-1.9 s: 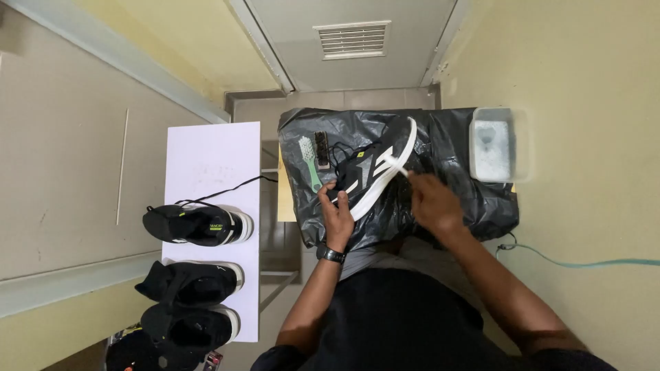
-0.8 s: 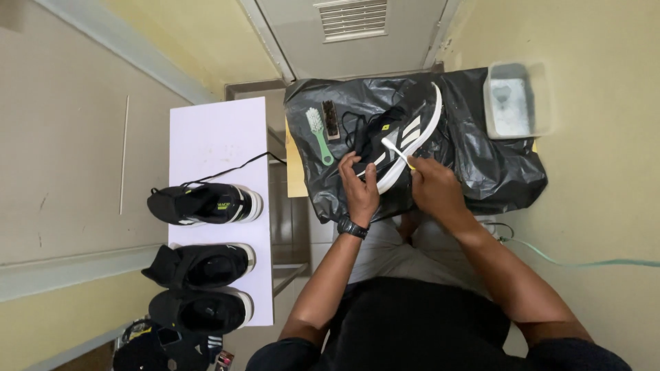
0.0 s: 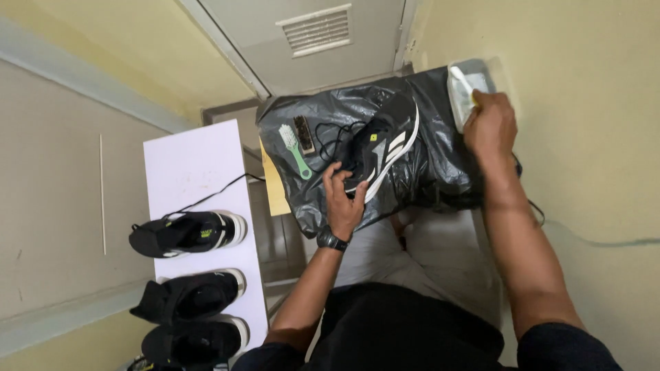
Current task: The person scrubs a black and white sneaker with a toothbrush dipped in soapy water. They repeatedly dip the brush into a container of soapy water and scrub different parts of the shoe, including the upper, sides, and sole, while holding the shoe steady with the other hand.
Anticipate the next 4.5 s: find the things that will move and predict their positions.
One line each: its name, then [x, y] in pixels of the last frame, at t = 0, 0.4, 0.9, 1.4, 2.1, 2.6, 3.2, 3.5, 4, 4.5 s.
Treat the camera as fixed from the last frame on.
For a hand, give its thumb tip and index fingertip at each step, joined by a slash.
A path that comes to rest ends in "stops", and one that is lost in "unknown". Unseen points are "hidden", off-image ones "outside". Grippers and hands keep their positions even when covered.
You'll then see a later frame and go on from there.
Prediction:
white and yellow toothbrush: [469, 90] [383, 170] [404, 147] [393, 158] [397, 174] [422, 139] [400, 170] [436, 129] [482, 88] [418, 135]
left hand: [364, 181]/[351, 178] [365, 178]/[351, 177] [369, 181]/[358, 182] [370, 182]/[358, 181] [370, 147]/[380, 133] [378, 131]/[381, 137] [380, 134]/[379, 140] [379, 134]/[381, 134] [378, 134]/[391, 120] [377, 133]/[387, 120]
right hand: [477, 109]/[475, 93] [396, 185]/[389, 172] [416, 167]/[406, 153] [406, 174]/[397, 164] [407, 191]/[401, 180] [434, 161]/[426, 144] [413, 188]/[406, 178] [448, 154]/[439, 139] [489, 98]/[482, 92] [430, 153]/[422, 142]

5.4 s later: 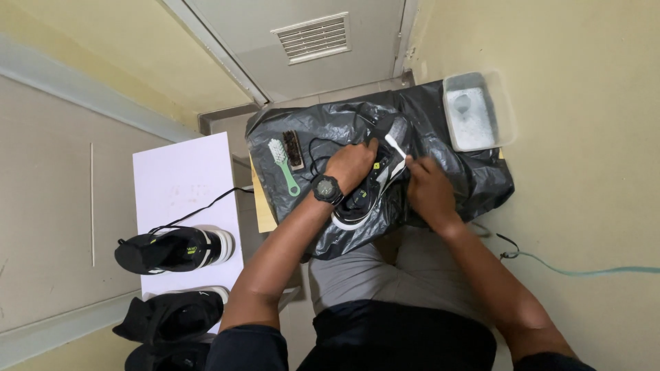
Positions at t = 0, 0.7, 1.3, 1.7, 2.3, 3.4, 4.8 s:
white and yellow toothbrush: [402, 154] [414, 130] [418, 148] [419, 143] [418, 151] [422, 125] [412, 167]
left hand: [364, 155]/[371, 144] [364, 155]/[371, 145] [366, 156]/[373, 145] [366, 155]/[373, 144] [365, 156]/[373, 145] [367, 157]/[373, 143] [372, 220]/[353, 186]
right hand: [415, 172]/[406, 160] [426, 153]/[417, 135] [429, 168]/[421, 153] [431, 165]/[423, 149] [431, 171]/[422, 159] [434, 144]/[424, 131] [425, 191]/[416, 175]

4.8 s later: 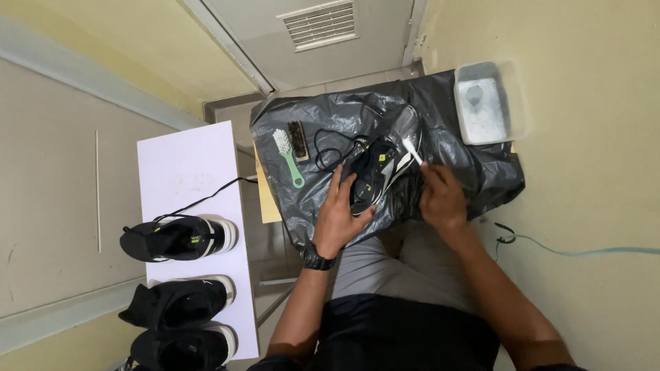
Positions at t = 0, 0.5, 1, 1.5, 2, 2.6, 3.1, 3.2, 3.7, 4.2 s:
white and yellow toothbrush: [418, 159] [394, 193] [417, 149] [383, 199] [405, 170] [390, 183] [414, 121] [415, 118] [375, 184] [372, 193]
left hand: [375, 211]/[357, 176] [367, 203]/[355, 176] [364, 201]/[358, 192] [353, 198]/[350, 192] [350, 195]/[348, 191] [345, 192]/[344, 189] [351, 197]/[347, 189] stops
right hand: [430, 183]/[421, 167] [409, 209]/[399, 201] [432, 168]/[422, 156] [401, 218]/[387, 207] [421, 193]/[409, 179] [405, 202]/[395, 191] [429, 143]/[418, 131] [432, 139]/[419, 128] [397, 205]/[389, 200] [388, 211]/[380, 205]

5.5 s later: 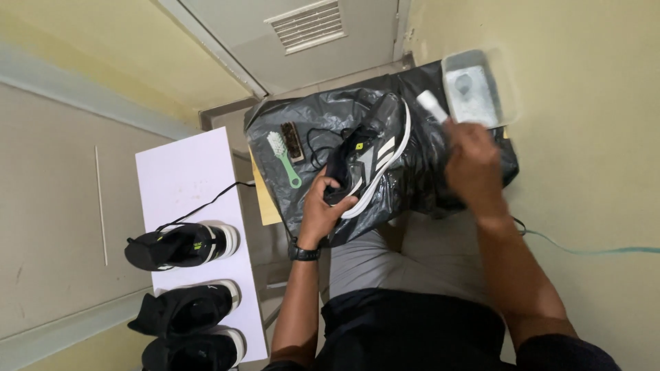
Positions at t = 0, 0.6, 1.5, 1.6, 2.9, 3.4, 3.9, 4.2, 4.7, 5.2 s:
black and white sneaker: [370, 154] [367, 153] [384, 147] [385, 147] [377, 149] [375, 148] [375, 150] [376, 149] [375, 151] [370, 148]
white and yellow toothbrush: [440, 115] [474, 87] [378, 189] [381, 186] [370, 188] [401, 164] [383, 185] [381, 186] [401, 164] [383, 182]
left hand: [356, 199]/[338, 186] [357, 203]/[315, 166] [349, 177]/[351, 162] [351, 177]/[352, 164] [342, 179]/[340, 168] [343, 181]/[342, 173] [341, 186]/[338, 176] [341, 188]/[339, 177] [336, 188]/[333, 179] [353, 184]/[330, 178]
right hand: [458, 145]/[444, 126] [483, 96]/[475, 93] [399, 209]/[386, 193] [401, 205]/[389, 190] [393, 208]/[377, 194] [414, 183]/[406, 169] [398, 207]/[390, 196] [400, 204]/[387, 192] [414, 183]/[405, 171] [400, 200]/[389, 188]

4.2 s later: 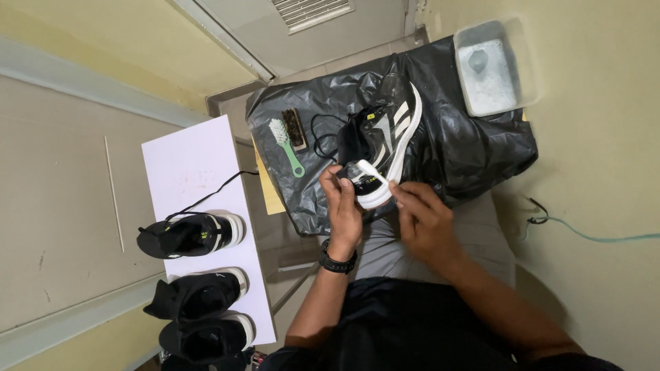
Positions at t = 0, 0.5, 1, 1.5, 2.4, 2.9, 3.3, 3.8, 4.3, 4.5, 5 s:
white and yellow toothbrush: [382, 179] [405, 155] [385, 175] [416, 114] [393, 161] [420, 123] [396, 174] [399, 161] [386, 174] [383, 180] [396, 157]
left hand: [341, 180]/[340, 169] [336, 181]/[334, 170] [354, 176]/[331, 170] [359, 178]/[333, 172] [347, 183]/[323, 180] [373, 191]/[345, 186] [373, 194]/[346, 190] [366, 193]/[346, 189] stops
right hand: [403, 199]/[388, 187] [419, 175]/[409, 162] [404, 193]/[391, 181] [434, 138]/[421, 121] [416, 178]/[401, 168] [439, 144]/[425, 128] [412, 193]/[400, 180] [416, 183]/[404, 167] [400, 193]/[388, 181] [398, 197]/[387, 188] [413, 178]/[399, 165]

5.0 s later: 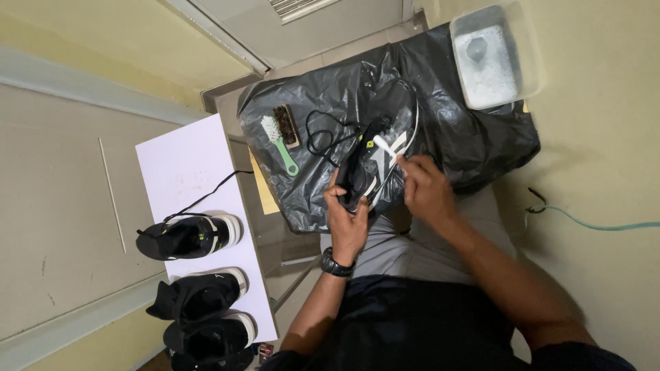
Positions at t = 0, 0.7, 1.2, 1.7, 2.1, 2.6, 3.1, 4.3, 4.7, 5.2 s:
white and yellow toothbrush: [393, 154] [388, 184] [415, 122] [408, 141] [412, 126] [411, 98] [402, 114] [400, 105] [398, 97] [389, 119]
right hand: [411, 175]/[397, 162] [404, 199]/[393, 190] [433, 145]/[418, 125] [428, 163]/[412, 148] [431, 149]/[415, 128] [429, 120]/[415, 103] [418, 129]/[405, 121] [420, 122]/[405, 110] [416, 114]/[405, 105] [409, 133]/[396, 127]

